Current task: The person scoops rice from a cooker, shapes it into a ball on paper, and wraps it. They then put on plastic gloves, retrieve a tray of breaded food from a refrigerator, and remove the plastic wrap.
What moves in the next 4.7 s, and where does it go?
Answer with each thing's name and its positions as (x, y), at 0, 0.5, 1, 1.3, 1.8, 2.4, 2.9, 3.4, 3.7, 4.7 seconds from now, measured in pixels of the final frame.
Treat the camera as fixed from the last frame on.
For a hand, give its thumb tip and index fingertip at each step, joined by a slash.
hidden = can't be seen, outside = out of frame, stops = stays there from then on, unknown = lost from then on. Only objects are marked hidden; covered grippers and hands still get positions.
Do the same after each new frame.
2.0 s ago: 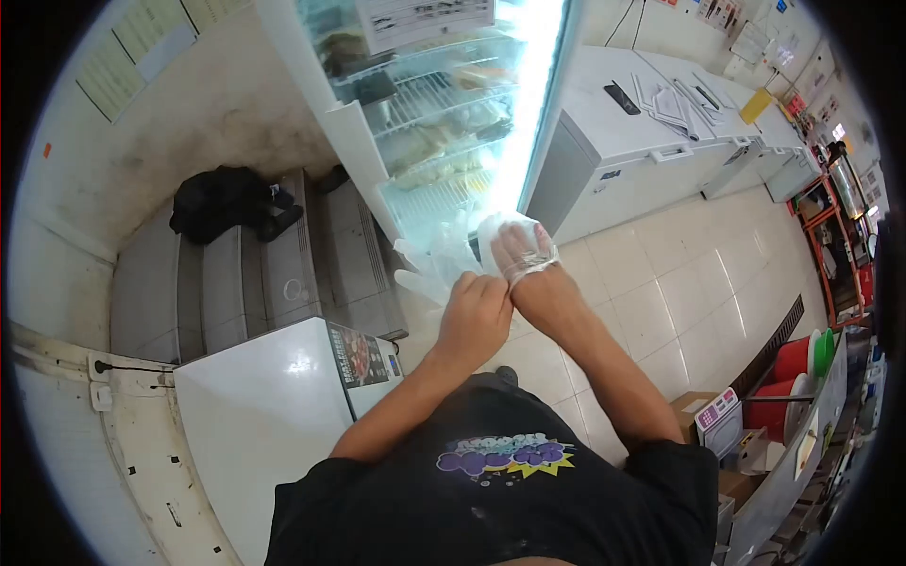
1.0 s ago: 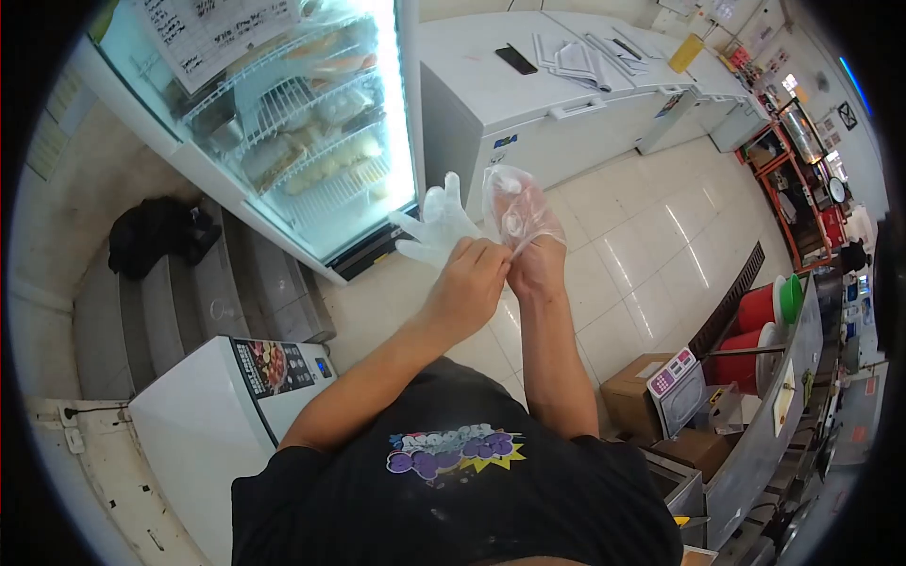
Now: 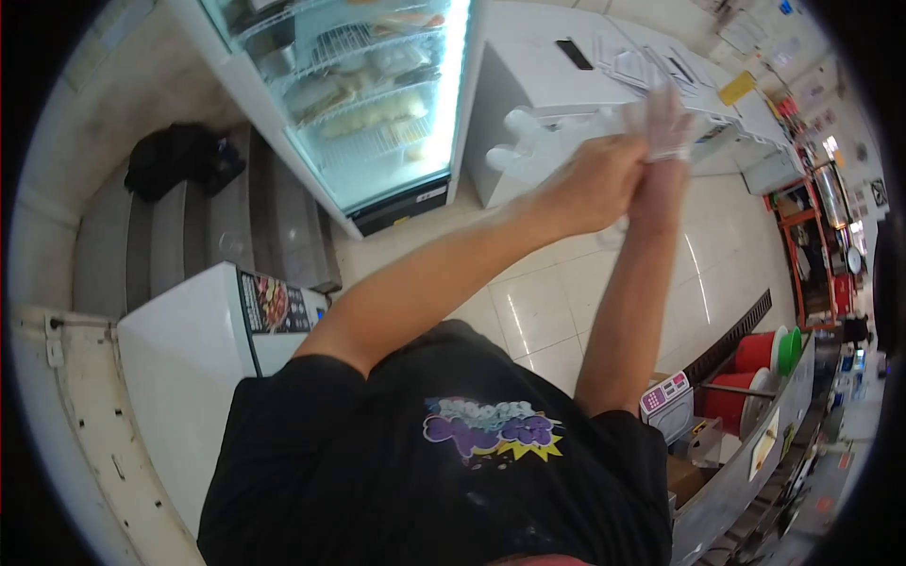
left hand: (639, 168)/(638, 163) (764, 143)/(761, 137) (715, 130)/(707, 119) (667, 193)/(665, 188) (526, 225)/(522, 192) (522, 241)/(522, 223) (555, 243)/(556, 234) (571, 273)/(575, 254) (573, 223)/(575, 211) (523, 58)/(529, 58)

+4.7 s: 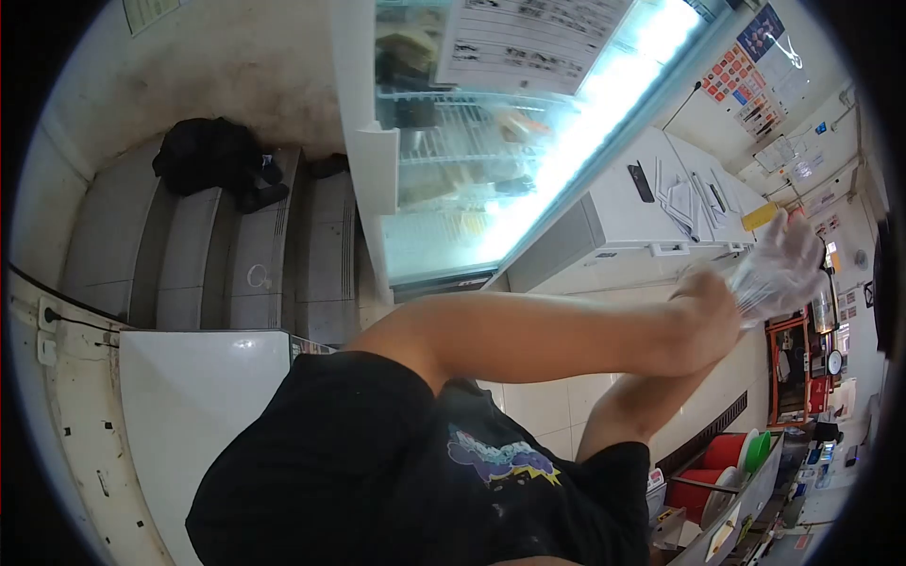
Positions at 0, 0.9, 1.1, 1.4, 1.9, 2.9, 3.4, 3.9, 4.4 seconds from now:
glass refrigerator door: (488, 127) (529, 218) (604, 274) (616, 300) stops
metal tray of breaded food: (468, 211) (468, 211) (468, 211) (468, 211) (468, 211) (453, 233) (456, 241) (482, 269) (452, 437)
clear plastic wrap: hidden hidden hidden hidden hidden (451, 236) (454, 245) (479, 277) (450, 434)
left hand: (701, 339)/(697, 325) (358, 286)/(360, 290) (383, 288)/(385, 291) (415, 237)/(419, 240) (413, 214)/(414, 220) (425, 266)/(425, 266) (411, 279)/(413, 280) (390, 330)/(398, 336) (326, 396)/(357, 380)
right hand: (813, 260)/(800, 229) (425, 229)/(419, 211) (523, 317)/(517, 301) (597, 369)/(597, 355) (654, 423)/(655, 415) (481, 240)/(475, 240) (475, 261)/(477, 255) (486, 320)/(501, 304) (462, 489)/(468, 476)

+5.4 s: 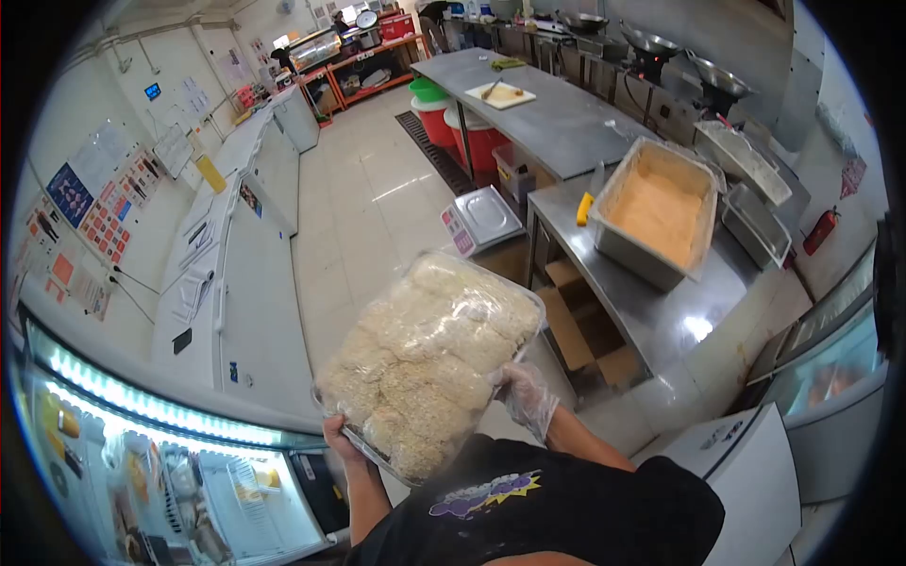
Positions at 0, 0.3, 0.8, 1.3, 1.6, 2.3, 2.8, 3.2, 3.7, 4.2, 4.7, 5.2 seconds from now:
glass refrigerator door: (156, 396) (156, 396) hidden hidden hidden (187, 420) (192, 481) stops
metal tray of breaded food: (429, 362) (441, 268) (495, 168) (553, 132) (578, 124) (582, 112) stops
clear plastic wrap: (429, 362) (446, 277) (499, 178) (555, 138) (580, 127) (582, 112) stops
left hand: (336, 419)/(347, 383) (362, 295)/(380, 274) (437, 168)/(454, 165) (515, 124)/(520, 129) (523, 110)/(531, 115) (316, 380)/(303, 390) (321, 450)/(304, 455) (359, 426)/(350, 441) (364, 261)/(363, 270) (369, 222)/(369, 227) (392, 144)/(391, 148) (487, 90)/(496, 84)
right hand: (495, 378)/(483, 368) (490, 275)/(482, 265) (529, 163)/(525, 161) (579, 125)/(577, 126) (594, 120)/(597, 123) (482, 152)/(482, 158) (364, 233)/(366, 233) (380, 242)/(386, 240) (412, 175)/(421, 177) (435, 130)/(442, 134) (474, 136)/(477, 139) (589, 130)/(593, 137)

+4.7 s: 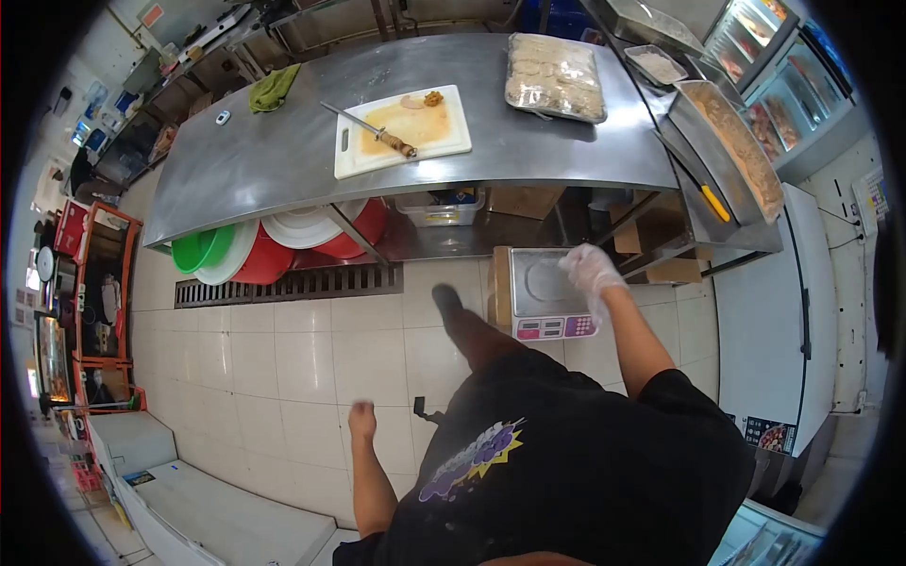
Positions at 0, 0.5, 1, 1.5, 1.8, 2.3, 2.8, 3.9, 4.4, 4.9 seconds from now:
metal tray of breaded food: (553, 78) (553, 78) (542, 69) (519, 108) (522, 101) (514, 115) (514, 107) (503, 98) (508, 107) (507, 109)
clear plastic wrap: (553, 78) (553, 78) (542, 69) (519, 108) (522, 101) (514, 115) (514, 107) (503, 98) (508, 107) (507, 109)
white cutting board: (402, 130) (402, 130) (404, 130) (362, 119) stops
honing steel with wooden handle: (374, 132) (374, 132) (367, 122) (330, 111) stops
left hand: (372, 401)/(371, 403) (425, 153)/(423, 127) (427, 149)/(427, 125) (390, 122)/(390, 102) (480, 111)/(475, 87) (510, 121)/(520, 89) (521, 142)/(544, 102) (523, 139)/(538, 95) (527, 141)/(540, 105) (536, 141)/(546, 106)
right hand: (562, 262)/(568, 261) (608, 107)/(614, 113) (577, 100)/(576, 106) (482, 145)/(480, 151) (594, 117)/(593, 126) (583, 136)/(577, 141) (572, 157)/(560, 163) (567, 169)/(558, 175) (556, 191)/(545, 188) (552, 212)/(541, 235)

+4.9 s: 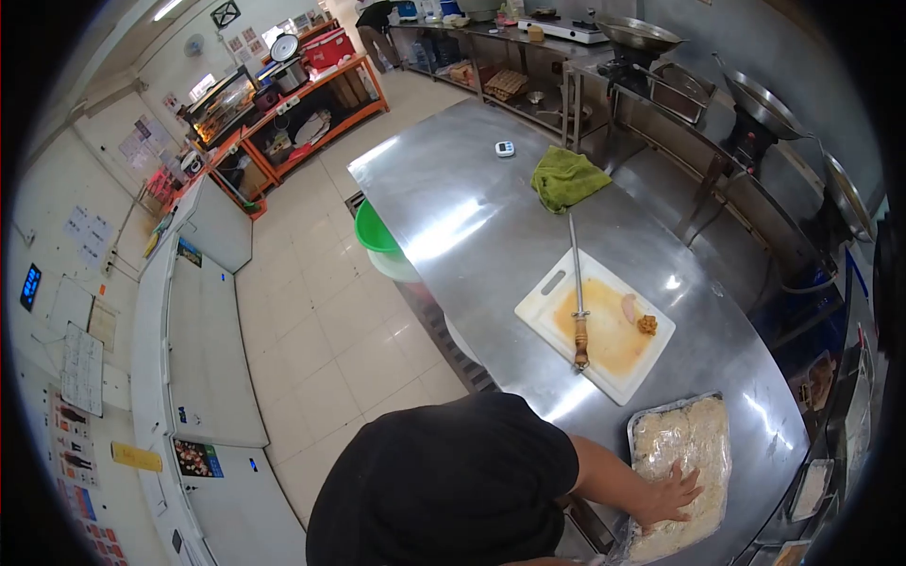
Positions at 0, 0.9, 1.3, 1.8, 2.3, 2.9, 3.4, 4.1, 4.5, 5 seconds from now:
metal tray of breaded food: (679, 474) (677, 476) (683, 488) (682, 484) (681, 482) (682, 482) (681, 484) (662, 482) stops
clear plastic wrap: (679, 474) (677, 476) (680, 494) (681, 484) (681, 482) (681, 482) (681, 484) (662, 482) (662, 475) (660, 472)
left hand: (645, 537)/(689, 520) (645, 497)/(676, 500) (647, 502)/(681, 504) (652, 475)/(680, 484) (657, 468)/(681, 484) (657, 464)/(680, 484) (658, 467)/(682, 484) (667, 451)/(685, 445) (605, 527)/(656, 515) (605, 526)/(655, 518)
right hand: (593, 561)/(571, 558) (631, 505)/(624, 504) (599, 527)/(587, 531) (629, 473)/(628, 475) (624, 476)/(629, 470) (613, 424)/(608, 422) (654, 539)/(649, 540) (591, 524)/(586, 519) (615, 554)/(620, 548) (597, 542)/(603, 537)

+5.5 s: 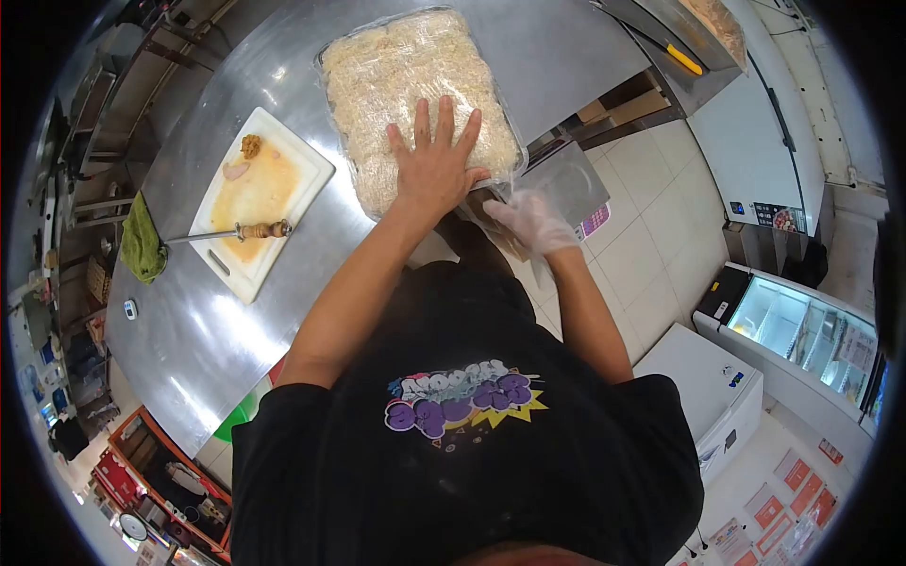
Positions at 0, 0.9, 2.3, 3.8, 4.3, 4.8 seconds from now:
clear plastic wrap: (418, 110) (419, 115) (399, 121) (420, 45) (468, 52) (424, 57)
left hand: (485, 170)/(480, 113) (455, 163)/(457, 117) (408, 177)/(423, 129) (460, 54)/(442, 48) (323, 221)/(323, 221) (352, 203)/(361, 208)
right hand: (494, 206)/(507, 219) (483, 262)/(490, 272) (360, 242)/(358, 233) (466, 25)/(460, 33) outside/(518, 10) (337, 22)/(338, 19)

